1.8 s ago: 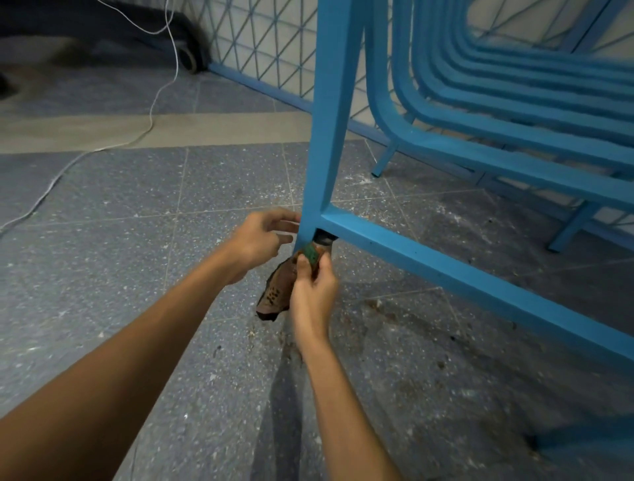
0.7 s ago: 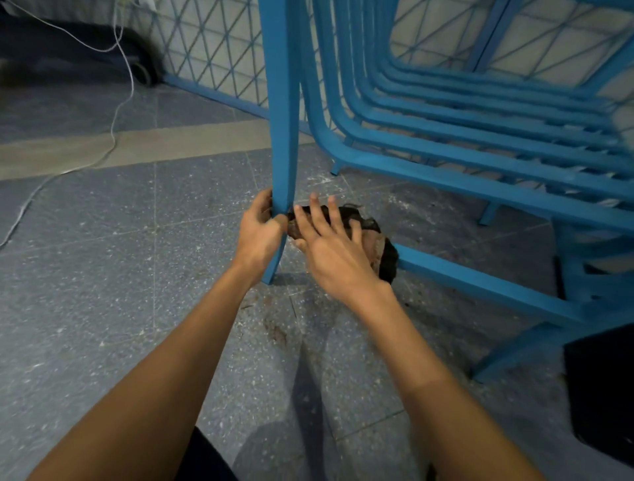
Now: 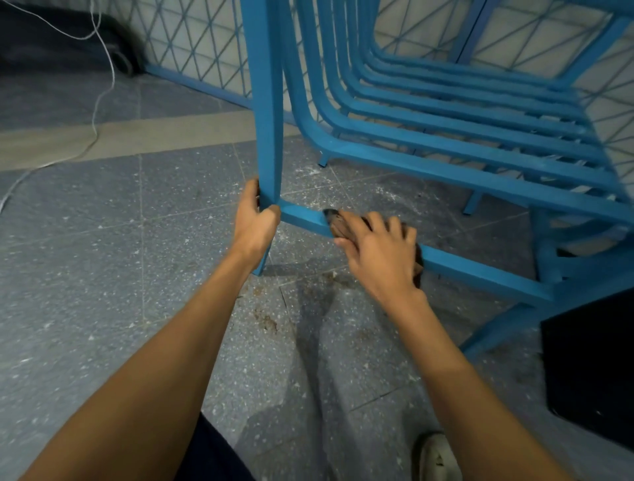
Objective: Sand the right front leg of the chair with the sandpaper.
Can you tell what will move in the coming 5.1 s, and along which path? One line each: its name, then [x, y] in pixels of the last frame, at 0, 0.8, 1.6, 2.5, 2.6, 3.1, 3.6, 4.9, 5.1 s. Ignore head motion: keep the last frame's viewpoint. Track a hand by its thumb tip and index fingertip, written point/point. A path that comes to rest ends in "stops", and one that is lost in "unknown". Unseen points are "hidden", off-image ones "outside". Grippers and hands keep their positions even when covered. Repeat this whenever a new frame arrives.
worn brown sandpaper: [362, 236] [410, 237] [431, 253] [592, 330] [565, 332] [559, 357] [530, 406] [481, 339] [510, 332]
left hand: [275, 213]/[277, 186] [363, 211]/[366, 215] [405, 229]/[405, 229] [536, 274]/[529, 259] [539, 269]/[511, 272] [554, 287]/[508, 278] [520, 356]/[504, 349] [485, 326]/[476, 316] [506, 309]/[500, 294]
right hand: [339, 235]/[348, 205] [393, 228]/[404, 226] [420, 268]/[425, 232] [572, 339]/[570, 304] [558, 343]/[560, 311] [551, 338]/[547, 314] [518, 371]/[513, 347] [536, 319]/[532, 293] [534, 319]/[535, 295]

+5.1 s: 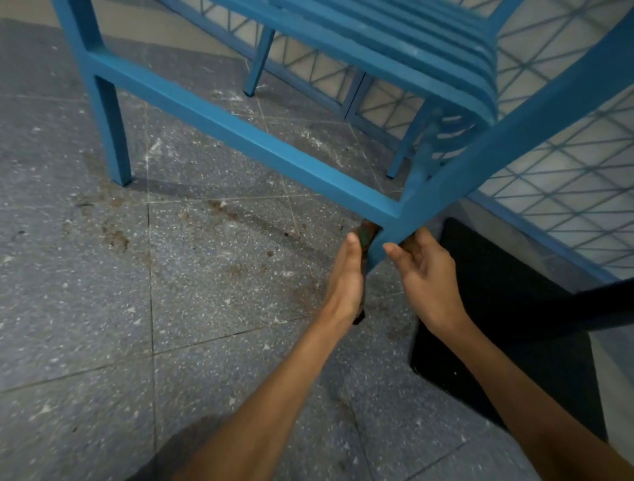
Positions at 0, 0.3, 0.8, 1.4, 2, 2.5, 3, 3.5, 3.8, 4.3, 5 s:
worn brown sandpaper: [364, 263] [355, 255] [347, 290] [345, 280] [348, 281] [341, 279] [370, 326] [389, 253] [350, 295] [368, 261] [370, 276]
left hand: [357, 230]/[369, 226] [349, 256]/[359, 243] [337, 268]/[350, 266] [342, 248]/[357, 256] [340, 258]/[356, 265] [342, 259]/[351, 265] [368, 303]/[386, 290] [397, 195]/[383, 197] [399, 206]/[378, 198] stops
right hand: [384, 245]/[389, 217] [384, 245]/[390, 217] [384, 243]/[388, 223] [385, 244]/[389, 223] [384, 245]/[388, 222] [387, 244]/[388, 225] [364, 290]/[369, 265] [376, 266]/[387, 233] [355, 311]/[339, 284] [362, 274]/[359, 248] [362, 290]/[359, 264]

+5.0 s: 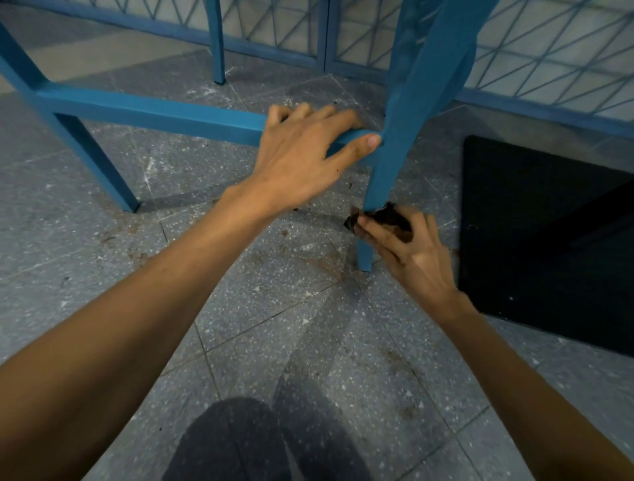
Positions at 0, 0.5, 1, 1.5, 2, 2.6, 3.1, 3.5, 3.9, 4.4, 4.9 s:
worn brown sandpaper: [381, 223] [384, 270] [420, 289] [370, 251] [366, 261] [367, 252] [370, 236] [406, 240] [320, 118] [297, 152] [482, 158]
left hand: [377, 132]/[360, 136] [379, 130]/[364, 132] [376, 132]/[363, 135] [382, 131]/[368, 136] [381, 129]/[364, 137] [375, 134]/[361, 140] [367, 153]/[360, 134] [272, 151]/[274, 102] [243, 161]/[246, 101] [227, 162]/[243, 108] [471, 70]/[410, 27]
right hand: [378, 240]/[364, 214] [379, 280]/[376, 267] [404, 267]/[402, 256] [390, 221]/[378, 215] [385, 226]/[368, 222] [382, 220]/[367, 212] [383, 210]/[379, 191] [390, 189]/[371, 199] [302, 123]/[317, 100] [311, 196]/[283, 134] [499, 158]/[519, 91]

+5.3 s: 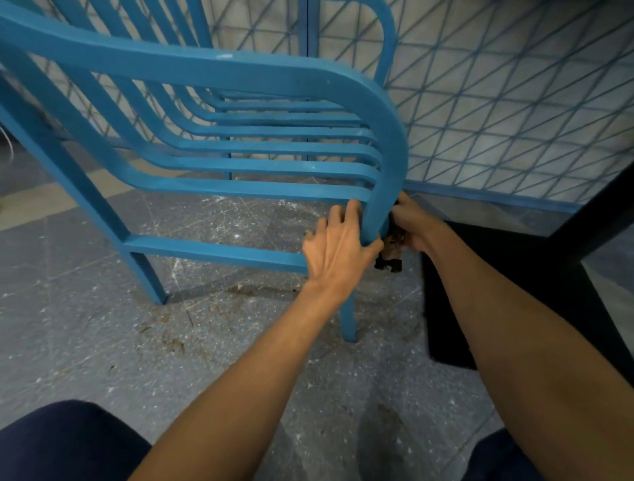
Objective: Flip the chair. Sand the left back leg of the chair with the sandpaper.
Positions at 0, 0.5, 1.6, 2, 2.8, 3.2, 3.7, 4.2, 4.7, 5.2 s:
blue slatted metal chair: [267, 134] [266, 146] [200, 151] [198, 145] [223, 175] [174, 190] stops
worn brown sandpaper: [392, 243] [387, 251] [336, 226] [337, 232] [285, 312] [167, 349] [153, 349] [123, 333] [118, 326] [138, 338]
left hand: [378, 236]/[354, 212] [348, 251]/[336, 223] [87, 262]/[56, 269] [54, 257]/[30, 273] [40, 225]/[26, 223] [44, 227]/[35, 220] [46, 232]/[40, 225] stops
right hand: [372, 212]/[369, 199] [354, 220]/[357, 214] [309, 198]/[330, 179] [305, 202]/[319, 193] [293, 275]/[333, 249] [165, 330]/[163, 324] [144, 330]/[139, 319] [119, 321]/[124, 296] [118, 316]/[122, 279] [132, 311]/[126, 293]

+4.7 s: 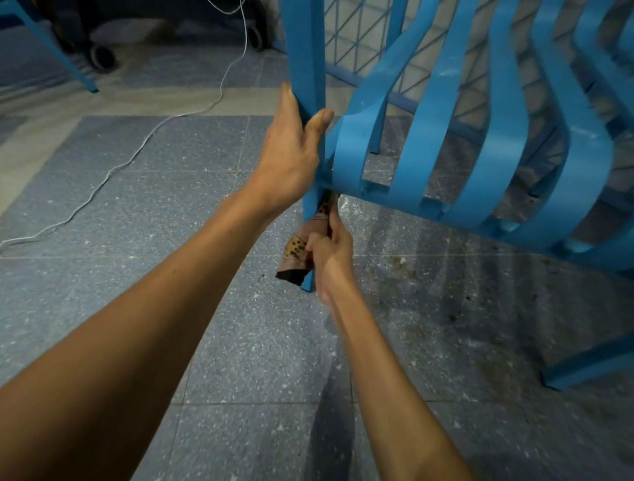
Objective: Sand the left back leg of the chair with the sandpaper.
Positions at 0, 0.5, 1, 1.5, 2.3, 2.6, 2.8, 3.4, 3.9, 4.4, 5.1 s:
worn brown sandpaper: [305, 246] [310, 266] [320, 275] [316, 261] [328, 227] [322, 251] [325, 230] [321, 249] [335, 262] [329, 230] [318, 245]
right hand: [311, 236]/[327, 199] [319, 237]/[317, 215] [315, 252]/[311, 249] [322, 238]/[315, 246] [326, 199]/[326, 199] [321, 236]/[322, 234] [325, 207]/[327, 203] [316, 227]/[322, 226] [339, 247]/[359, 243] [321, 229]/[325, 213] [318, 240]/[315, 232]

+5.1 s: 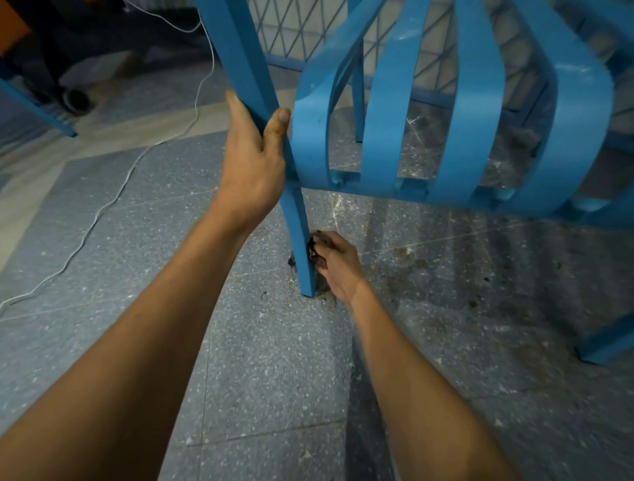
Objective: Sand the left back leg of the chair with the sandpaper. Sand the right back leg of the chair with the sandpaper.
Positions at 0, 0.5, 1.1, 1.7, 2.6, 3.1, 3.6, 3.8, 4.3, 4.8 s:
blue slatted metal chair: [480, 64] [480, 64] [480, 64] [480, 64] [480, 64] [480, 64] [480, 64] [480, 64] [548, 32] [440, 18]
worn brown sandpaper: [314, 251] [319, 245] [317, 267] [352, 234] [606, 363] [607, 267] outside outside outside [518, 328]
left hand: [284, 103]/[270, 90] [286, 102]/[270, 84] [286, 106]/[272, 91] [284, 179]/[277, 160] [553, 284]/outside [610, 271]/[623, 257] outside outside outside [522, 341]/[535, 308]
right hand: [313, 246]/[308, 238] [315, 243]/[310, 232] [312, 268]/[312, 256] [350, 218]/[362, 212] [616, 363]/[625, 348] outside outside outside outside [620, 237]/[621, 218]

